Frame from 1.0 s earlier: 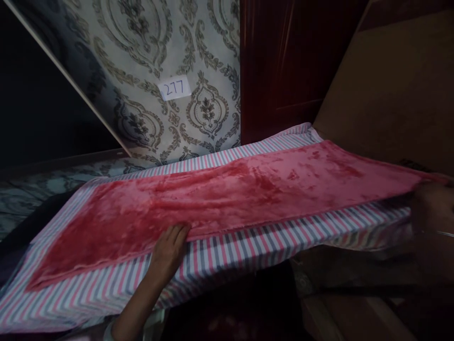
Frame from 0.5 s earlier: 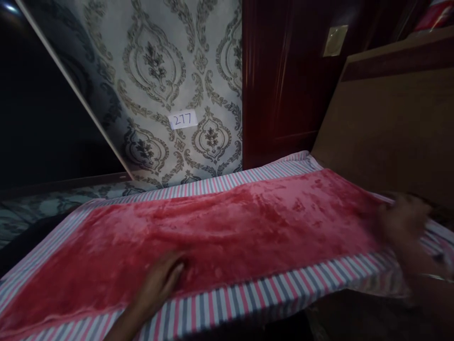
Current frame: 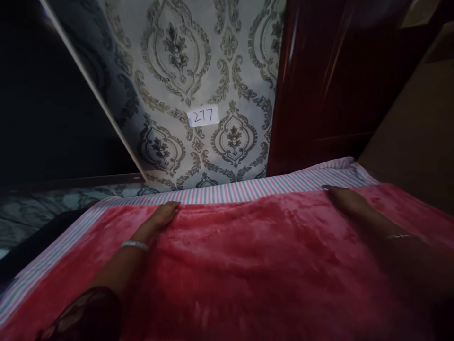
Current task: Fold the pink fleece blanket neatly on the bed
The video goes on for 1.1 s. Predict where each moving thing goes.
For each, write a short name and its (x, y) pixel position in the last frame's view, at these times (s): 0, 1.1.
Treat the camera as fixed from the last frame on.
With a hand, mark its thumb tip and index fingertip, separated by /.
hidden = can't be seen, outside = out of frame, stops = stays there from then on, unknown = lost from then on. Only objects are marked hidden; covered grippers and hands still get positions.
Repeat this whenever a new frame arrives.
pink fleece blanket: (245, 260) (262, 252)
left hand: (176, 209)/(180, 206) (141, 232)/(142, 221)

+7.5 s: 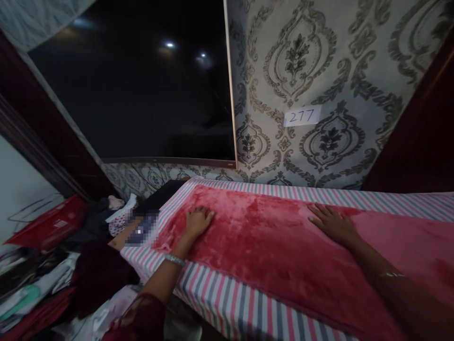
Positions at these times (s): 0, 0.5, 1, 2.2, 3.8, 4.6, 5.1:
pink fleece blanket: (337, 251) (326, 246) hidden (322, 240) stops
left hand: (212, 214)/(209, 209) (201, 192)/(198, 192) unknown

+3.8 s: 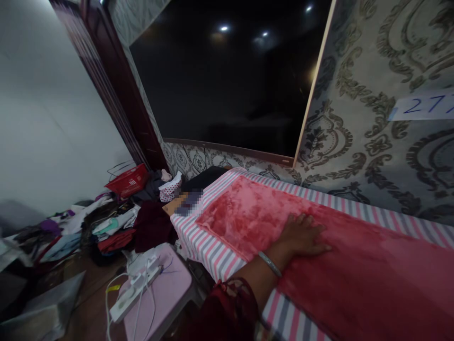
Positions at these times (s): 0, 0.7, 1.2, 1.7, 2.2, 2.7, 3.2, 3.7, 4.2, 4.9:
left hand: (335, 248)/(326, 226) (331, 246)/(324, 225) (324, 226)/(320, 214) outside outside outside outside outside outside outside

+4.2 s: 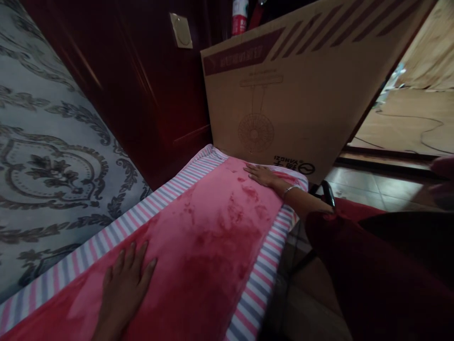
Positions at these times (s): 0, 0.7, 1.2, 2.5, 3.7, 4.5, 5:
left hand: (149, 261)/(142, 245) (150, 259)/(144, 243) (153, 262)/(147, 245) outside outside outside unknown
right hand: (249, 176)/(243, 169) (264, 183)/(258, 176) (260, 183)/(255, 179) (241, 225)/(234, 210) outside outside outside

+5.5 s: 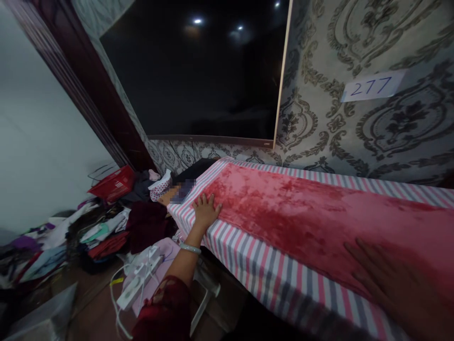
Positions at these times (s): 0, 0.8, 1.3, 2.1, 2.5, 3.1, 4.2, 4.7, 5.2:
pink fleece blanket: (383, 242) (383, 242) (383, 242) (383, 242) (383, 242) (383, 242) (368, 230) (384, 239) (396, 246)
left hand: (220, 204)/(211, 195) (220, 205)/(211, 196) (235, 191)/(230, 183) (238, 174)/(235, 169) (239, 168)/(232, 165) (252, 175)/(250, 169) (222, 179)/(216, 182) unknown

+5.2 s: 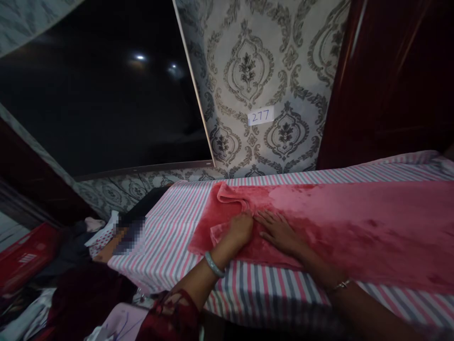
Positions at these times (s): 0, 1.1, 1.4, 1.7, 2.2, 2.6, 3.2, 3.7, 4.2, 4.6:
pink fleece blanket: (309, 223) (308, 220) (313, 221) (320, 221) (322, 222) (326, 221) stops
left hand: (248, 221)/(252, 214) (238, 258)/(250, 241) (242, 261)/(255, 244) (260, 261)/(271, 242) (267, 261)/(280, 252) (272, 268)/(282, 251) (284, 262)/(292, 254) (286, 262)/(294, 261) (286, 263)/(294, 260) (286, 259)/(297, 256)
right hand: (259, 232)/(253, 218) (253, 188)/(253, 188) (254, 191)/(255, 188) (266, 186)/(267, 179) (269, 189)/(269, 193) (266, 192)/(269, 190) (271, 193)/(271, 193) (271, 190)/(271, 188) (269, 189)/(263, 182) (271, 187)/(266, 179)

